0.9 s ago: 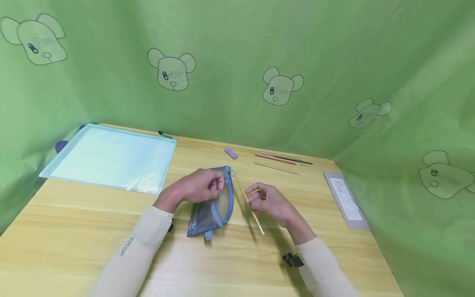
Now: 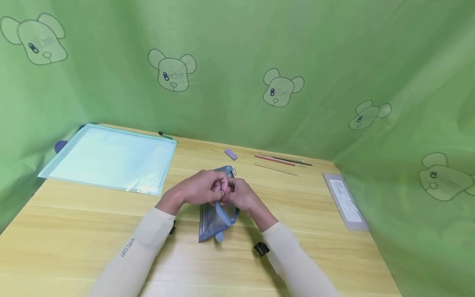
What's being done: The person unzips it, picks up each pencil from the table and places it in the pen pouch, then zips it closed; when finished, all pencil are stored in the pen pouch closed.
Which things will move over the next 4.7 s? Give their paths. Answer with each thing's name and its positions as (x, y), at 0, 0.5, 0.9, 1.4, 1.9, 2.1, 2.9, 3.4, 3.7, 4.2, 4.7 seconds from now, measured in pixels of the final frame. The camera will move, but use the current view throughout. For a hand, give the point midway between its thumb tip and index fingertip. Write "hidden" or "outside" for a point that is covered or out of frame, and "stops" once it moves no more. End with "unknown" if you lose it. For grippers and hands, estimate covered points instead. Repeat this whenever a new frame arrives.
yellow pencil: (278, 170) (278, 170) (278, 170) (277, 175) (270, 189) (269, 192) (264, 198) (260, 198) (254, 200) (236, 202) (225, 206)
right hand: (232, 193) (273, 179) (291, 174) (289, 176) (282, 187) (280, 191) (274, 198) (270, 194) (265, 198) (247, 199) (234, 196)

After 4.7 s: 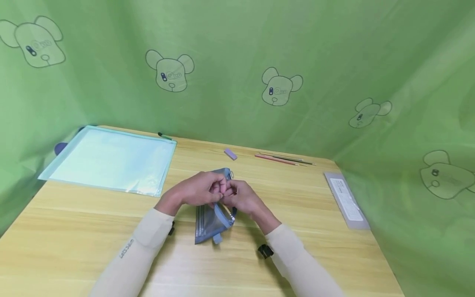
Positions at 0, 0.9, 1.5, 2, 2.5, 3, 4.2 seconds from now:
red pencil: (276, 160) (276, 160) (276, 160) (276, 160) (277, 161) (275, 173) (259, 189)
right hand: (233, 196) (240, 189) (291, 172) (298, 166) (295, 164) (291, 176) (271, 191)

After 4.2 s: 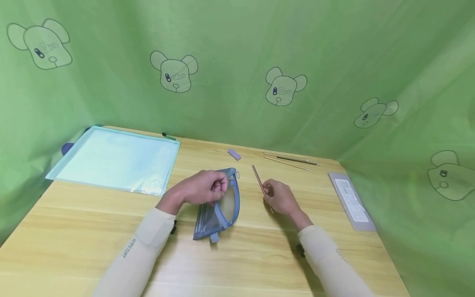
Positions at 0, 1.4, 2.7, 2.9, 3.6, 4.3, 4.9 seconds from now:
red pencil: (263, 189) (250, 197) hidden hidden hidden hidden hidden
yellow pencil: (286, 163) (286, 163) (286, 163) (286, 163) (286, 163) (278, 178) (260, 190)
right hand: (275, 192) (265, 202) (238, 198) (246, 191) (299, 166) (289, 177) (272, 191)

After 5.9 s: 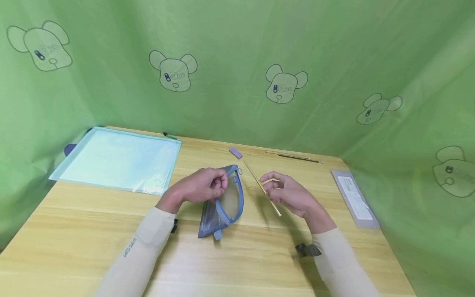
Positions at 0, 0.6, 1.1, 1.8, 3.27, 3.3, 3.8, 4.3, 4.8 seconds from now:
yellow pencil: (262, 187) (249, 200) (235, 200) hidden hidden hidden hidden hidden hidden
black pencil: (299, 158) (299, 158) (299, 158) (299, 158) (299, 166) (299, 167) (294, 187) (279, 207) (270, 213)
right hand: (275, 190) (261, 200) (244, 193) (266, 177) (301, 163) (301, 164) (298, 179) (284, 195) (275, 202)

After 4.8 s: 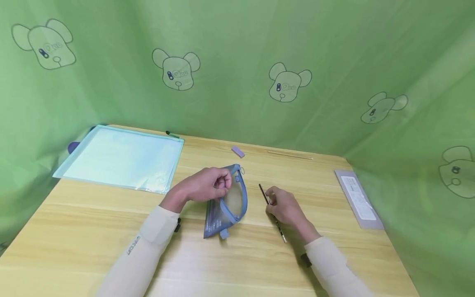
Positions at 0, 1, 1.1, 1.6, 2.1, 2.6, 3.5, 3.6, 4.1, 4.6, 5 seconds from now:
black pencil: (272, 213) (256, 210) (252, 207) (236, 203) (239, 203) hidden hidden hidden hidden hidden hidden
yellow pencil: (290, 154) (290, 154) (290, 154) (290, 154) (290, 154) (290, 154) (290, 154) (290, 154) (288, 157) (282, 172) (275, 182)
right hand: (278, 201) (261, 197) (257, 196) (242, 188) (246, 191) (246, 188) (308, 160) (306, 157) (299, 158) (295, 172) (289, 182)

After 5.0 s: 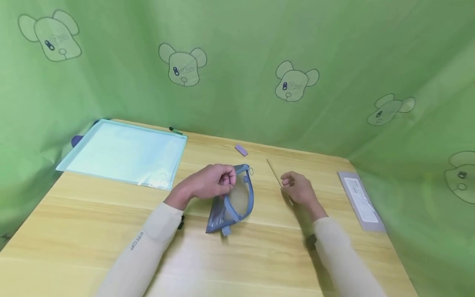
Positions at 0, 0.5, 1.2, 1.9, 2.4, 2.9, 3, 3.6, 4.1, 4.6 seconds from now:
blue mesh pen pouch: (231, 202) (231, 202) (231, 202) (232, 201) (234, 205) (231, 205) (231, 202) (237, 199) (237, 193) (242, 193)
yellow pencil: (280, 181) (280, 189) (277, 188) (265, 201) (248, 197) hidden hidden hidden hidden hidden
left hand: (242, 188) (243, 187) (243, 186) (244, 186) (247, 190) (249, 185) (247, 181) (249, 178) (247, 179) (234, 165)
right hand: (293, 182) (291, 191) (287, 190) (277, 203) (257, 194) (250, 189) (251, 187) (256, 187) (265, 190) (270, 191)

